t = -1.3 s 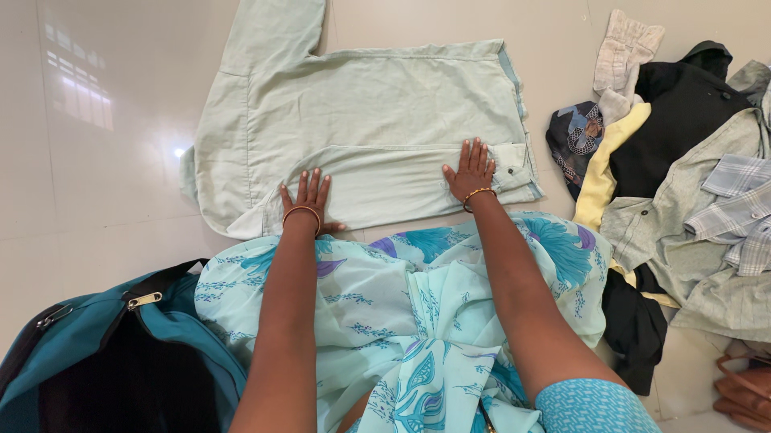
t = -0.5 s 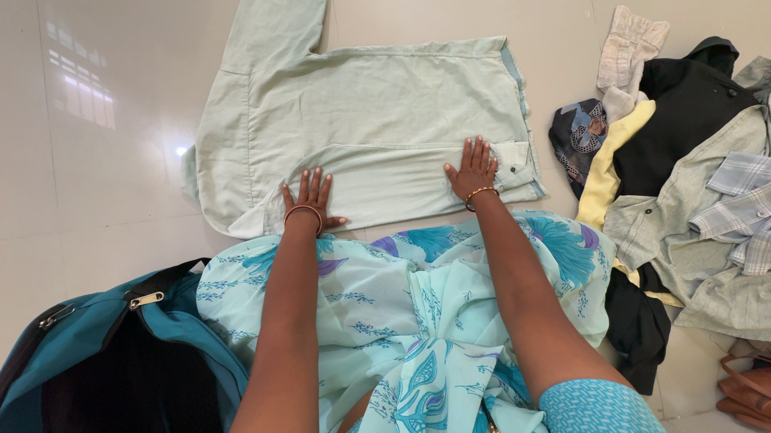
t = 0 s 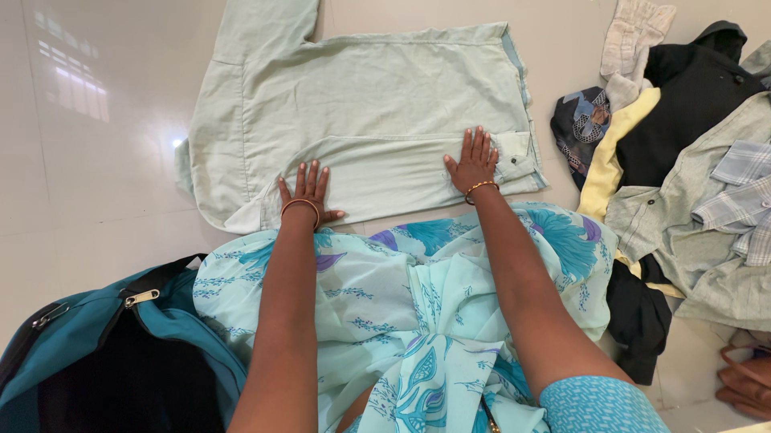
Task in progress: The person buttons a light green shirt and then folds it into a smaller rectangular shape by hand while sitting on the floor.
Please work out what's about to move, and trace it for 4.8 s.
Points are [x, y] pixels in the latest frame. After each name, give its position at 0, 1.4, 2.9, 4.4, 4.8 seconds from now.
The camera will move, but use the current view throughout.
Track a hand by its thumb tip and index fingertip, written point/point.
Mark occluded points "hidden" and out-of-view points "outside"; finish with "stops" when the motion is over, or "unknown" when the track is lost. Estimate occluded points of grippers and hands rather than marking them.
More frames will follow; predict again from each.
left hand: [345, 216]/[326, 169] [354, 208]/[336, 154] [323, 164]/[280, 143] [342, 213]/[316, 203] [339, 207]/[320, 210]
right hand: [446, 157]/[470, 130] [374, 180]/[379, 146] [391, 170]/[401, 138] [405, 214]/[418, 177] [405, 223]/[417, 184]

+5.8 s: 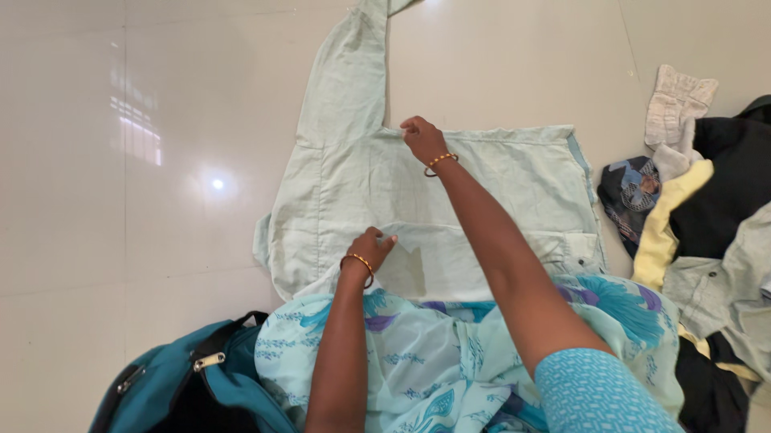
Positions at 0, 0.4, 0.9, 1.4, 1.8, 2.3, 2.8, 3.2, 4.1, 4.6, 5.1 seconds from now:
light green shirt: [422, 207] [416, 204] [418, 210] [424, 218] [424, 213] [424, 206] [439, 237] [435, 249] [424, 240] [427, 242] [416, 232]
left hand: [395, 238]/[378, 235] [387, 216]/[380, 221] [336, 206]/[334, 205] [349, 197]/[310, 184] [343, 159]/[314, 164] [224, 58]/[221, 60] [181, 249]/[174, 241] [190, 270]/[177, 266] [304, 236]/[261, 220] [288, 179]/[273, 189] [252, 183]/[253, 191]
right hand: [405, 134]/[405, 127] [370, 114]/[378, 99] [369, 162]/[356, 140] [500, 158]/[489, 156] [526, 141]/[529, 115] [559, 126]/[565, 120] [593, 223]/[589, 216] [580, 236]/[575, 232] [577, 229]/[573, 228] [588, 194]/[600, 202] [583, 185]/[589, 191]

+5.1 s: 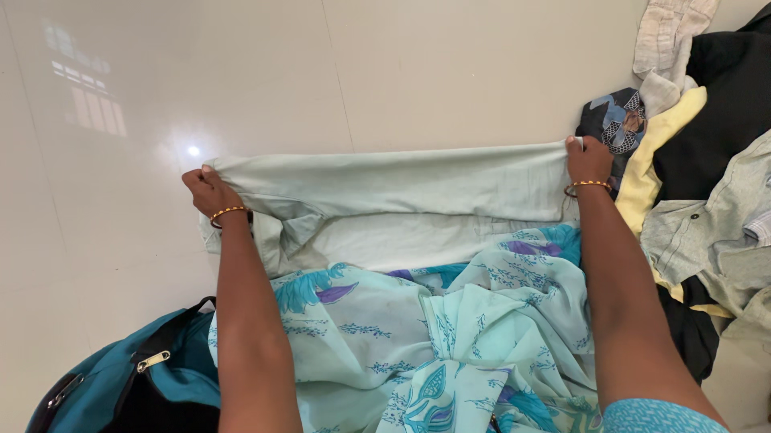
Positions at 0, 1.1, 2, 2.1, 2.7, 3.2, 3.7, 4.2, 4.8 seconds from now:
light green shirt: [392, 204] [378, 170] [373, 164] [375, 164] [377, 178] [376, 179] [378, 178] [375, 174] [383, 173]
left hand: [204, 167]/[207, 176] [263, 179]/[246, 159] [280, 195]/[288, 178] [278, 191]/[286, 177] [288, 229]/[296, 218] [301, 226]/[295, 218] [321, 202]/[286, 158] stops
right hand: [570, 138]/[577, 144] [513, 132]/[514, 111] [522, 144]/[512, 139] [523, 134]/[515, 134] [528, 185]/[526, 182] [519, 180]/[526, 177] [491, 125]/[501, 94] [536, 77]/[550, 75] [429, 126]/[447, 88]

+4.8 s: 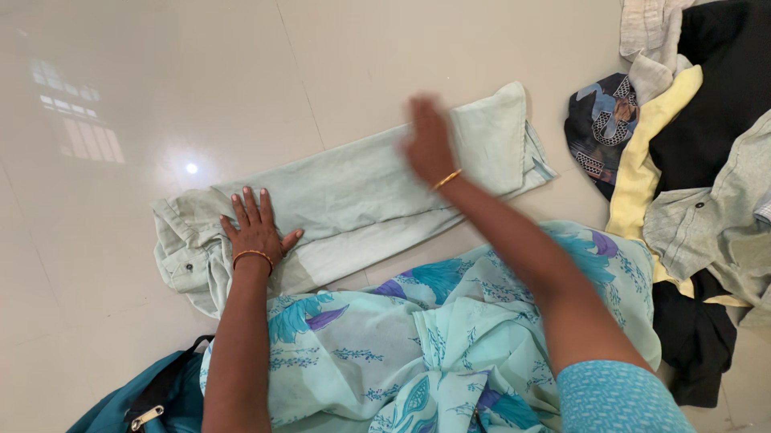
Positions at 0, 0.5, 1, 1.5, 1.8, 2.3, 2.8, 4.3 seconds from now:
light green shirt: [354, 196] [354, 196] [354, 196] [350, 200] [354, 199] [335, 208] [257, 268] [326, 215]
left hand: [301, 233]/[262, 190] [303, 233]/[263, 192] [200, 237]/[159, 228] [212, 248]/[172, 250] [212, 254]/[175, 260] [114, 289]/[96, 298] outside [206, 269]/[210, 261]
right hand: [402, 143]/[415, 103] [408, 158]/[427, 119] [439, 144]/[460, 111] stops

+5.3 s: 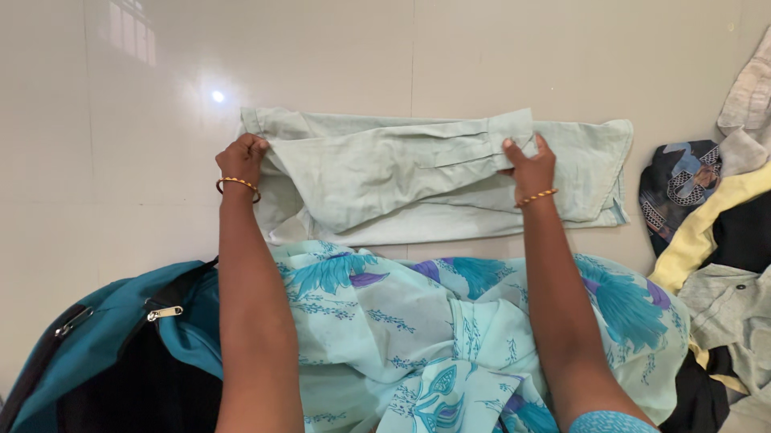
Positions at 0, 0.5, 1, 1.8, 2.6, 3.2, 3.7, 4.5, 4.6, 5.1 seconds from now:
light green shirt: [428, 176] [428, 180] [427, 174] [419, 158] [417, 166] [426, 179] [436, 181] [443, 183] [454, 180] [454, 180]
left hand: [267, 140]/[263, 145] [262, 143]/[266, 149] [275, 146]/[272, 148] [292, 144]/[271, 152] [286, 137]/[269, 136] [377, 225]/[374, 219] [367, 225]/[366, 218] [393, 214]/[377, 186] [401, 213]/[376, 166] [402, 229]/[372, 159]
right hand: [507, 141]/[521, 130] [570, 232]/[565, 219] [549, 154]/[557, 134] [592, 191]/[592, 157] [539, 154]/[550, 143] [539, 152]/[554, 146] [537, 147]/[548, 148] [536, 148]/[566, 138] [524, 149]/[564, 129] [415, 188]/[434, 148]

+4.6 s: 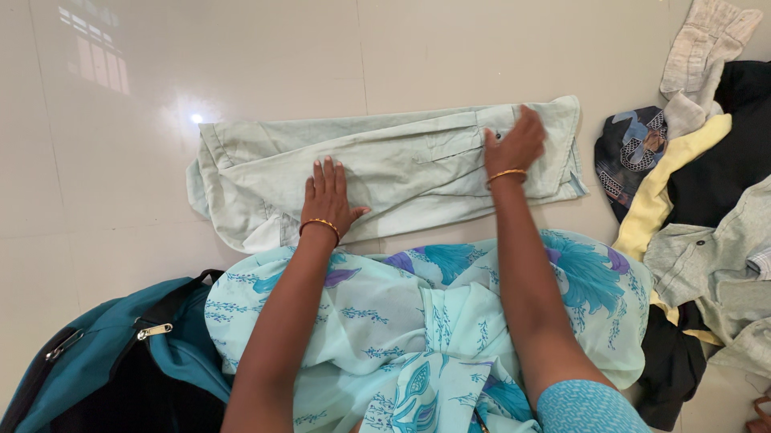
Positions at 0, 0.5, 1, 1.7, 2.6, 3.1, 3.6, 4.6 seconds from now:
light green shirt: [385, 174] [385, 174] [385, 174] [385, 174] [394, 165] [387, 161] [368, 159] [363, 160]
left hand: [369, 208]/[338, 165] [371, 224]/[335, 159] [374, 223]/[336, 157] [357, 196]/[309, 148] [253, 186]/[226, 168] [236, 195]/[209, 206] [257, 219]/[239, 239] [249, 193]/[240, 208]
right hand: [482, 134]/[516, 110] [380, 182]/[394, 142] [439, 144]/[466, 123] [449, 131]/[473, 107] [438, 137]/[447, 113] [334, 198]/[328, 194] [298, 216]/[293, 210] [288, 220]/[284, 214]

